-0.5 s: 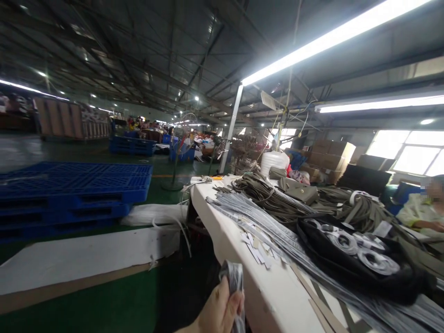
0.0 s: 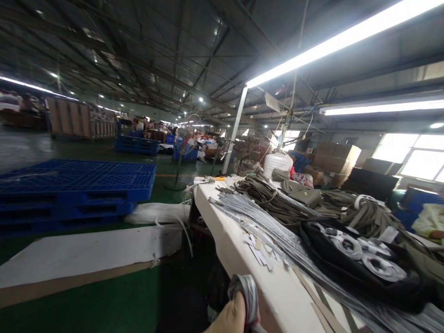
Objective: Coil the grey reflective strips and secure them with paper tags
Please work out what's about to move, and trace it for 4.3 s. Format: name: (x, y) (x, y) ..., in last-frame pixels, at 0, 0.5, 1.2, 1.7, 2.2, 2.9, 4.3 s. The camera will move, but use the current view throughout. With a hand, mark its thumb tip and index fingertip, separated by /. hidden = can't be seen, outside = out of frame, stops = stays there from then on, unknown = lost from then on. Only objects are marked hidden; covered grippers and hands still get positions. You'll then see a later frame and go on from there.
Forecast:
grey reflective strip: (246, 290) outside outside (256, 326) outside outside (216, 323)
left hand: (246, 321)/(249, 298) outside outside (260, 312)/outside outside (251, 330)/outside (207, 259)/(207, 278)

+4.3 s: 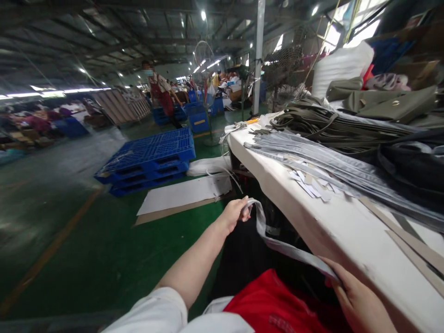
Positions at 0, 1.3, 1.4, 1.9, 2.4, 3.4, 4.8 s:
grey reflective strip: (267, 239) (276, 241) (272, 230) (294, 231) (281, 235) (275, 207) (311, 298)
left hand: (249, 196)/(252, 210) (268, 215)/(273, 237) (267, 208)/(277, 227) (299, 236)/(291, 246) (271, 205)/(286, 235) (282, 209)/(290, 212) (315, 264)/(319, 273)
right hand: (331, 280)/(318, 262) (283, 255)/(280, 241) (284, 250)/(280, 248) (316, 246)/(315, 249) (288, 263)/(282, 255) (278, 277)/(277, 286) (316, 298)/(309, 298)

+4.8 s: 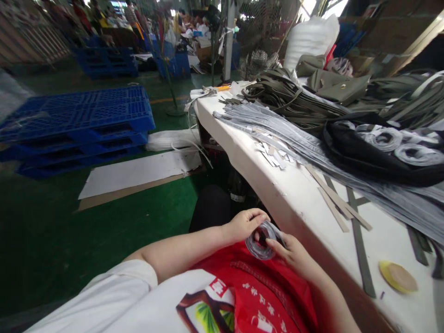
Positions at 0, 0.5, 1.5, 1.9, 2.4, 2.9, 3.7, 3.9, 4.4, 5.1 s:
grey reflective strip: (263, 241) (257, 259) (253, 259) (253, 260) (252, 259) (254, 256) stops
paper tag strip: (334, 196) (334, 196) (334, 196) (334, 196) (326, 199) (309, 201) (309, 201) (310, 199) (305, 208) (261, 261)
left hand: (269, 217)/(271, 223) (272, 245)/(272, 253) (267, 238)/(265, 247) (268, 240)/(266, 249) (266, 239)/(265, 248) stops
right hand: (267, 240)/(262, 242) (281, 242)/(278, 242) (341, 207)/(340, 208) (336, 209)/(333, 214) (341, 210)/(339, 210) (320, 215)/(317, 217) (322, 217)/(318, 216) (325, 211)/(323, 212) (322, 225)/(326, 227) (277, 277)/(282, 294)

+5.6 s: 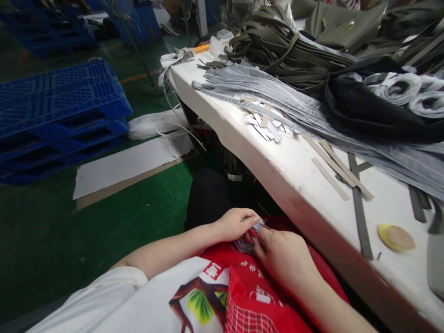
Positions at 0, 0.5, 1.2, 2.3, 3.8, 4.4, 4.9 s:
grey reflective strip: (248, 237) (246, 237) (245, 235) (250, 248) (246, 247) (297, 235) hidden
paper tag strip: (253, 235) (250, 245) (251, 240) (261, 228) (255, 228) (288, 240) hidden
left hand: (258, 219)/(261, 224) (251, 216)/(253, 224) (249, 215)/(252, 222) (263, 234)/(261, 235) (264, 238)/(261, 232) (297, 244)/(288, 233) unknown
right hand: (259, 240)/(263, 247) (259, 223)/(258, 226) (273, 256)/(258, 236) (261, 225)/(263, 241) (268, 241)/(259, 233) outside outside

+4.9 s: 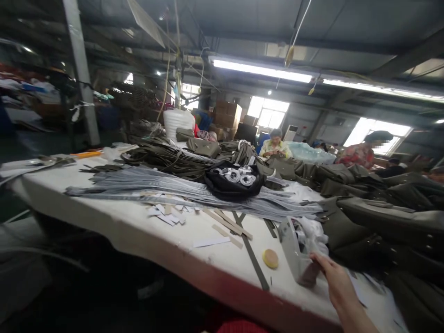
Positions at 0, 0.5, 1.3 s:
right hand: (316, 254)/(312, 258) (317, 277)/(318, 282) outside

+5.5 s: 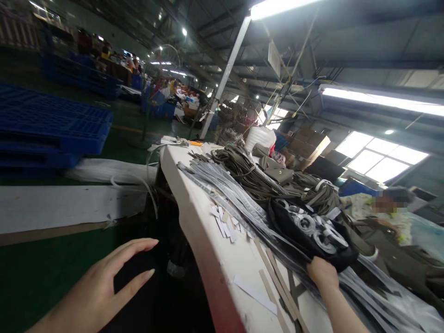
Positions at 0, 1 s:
left hand: (151, 262)/(154, 245) (136, 196)/(142, 208)
right hand: (309, 264)/(313, 268) outside

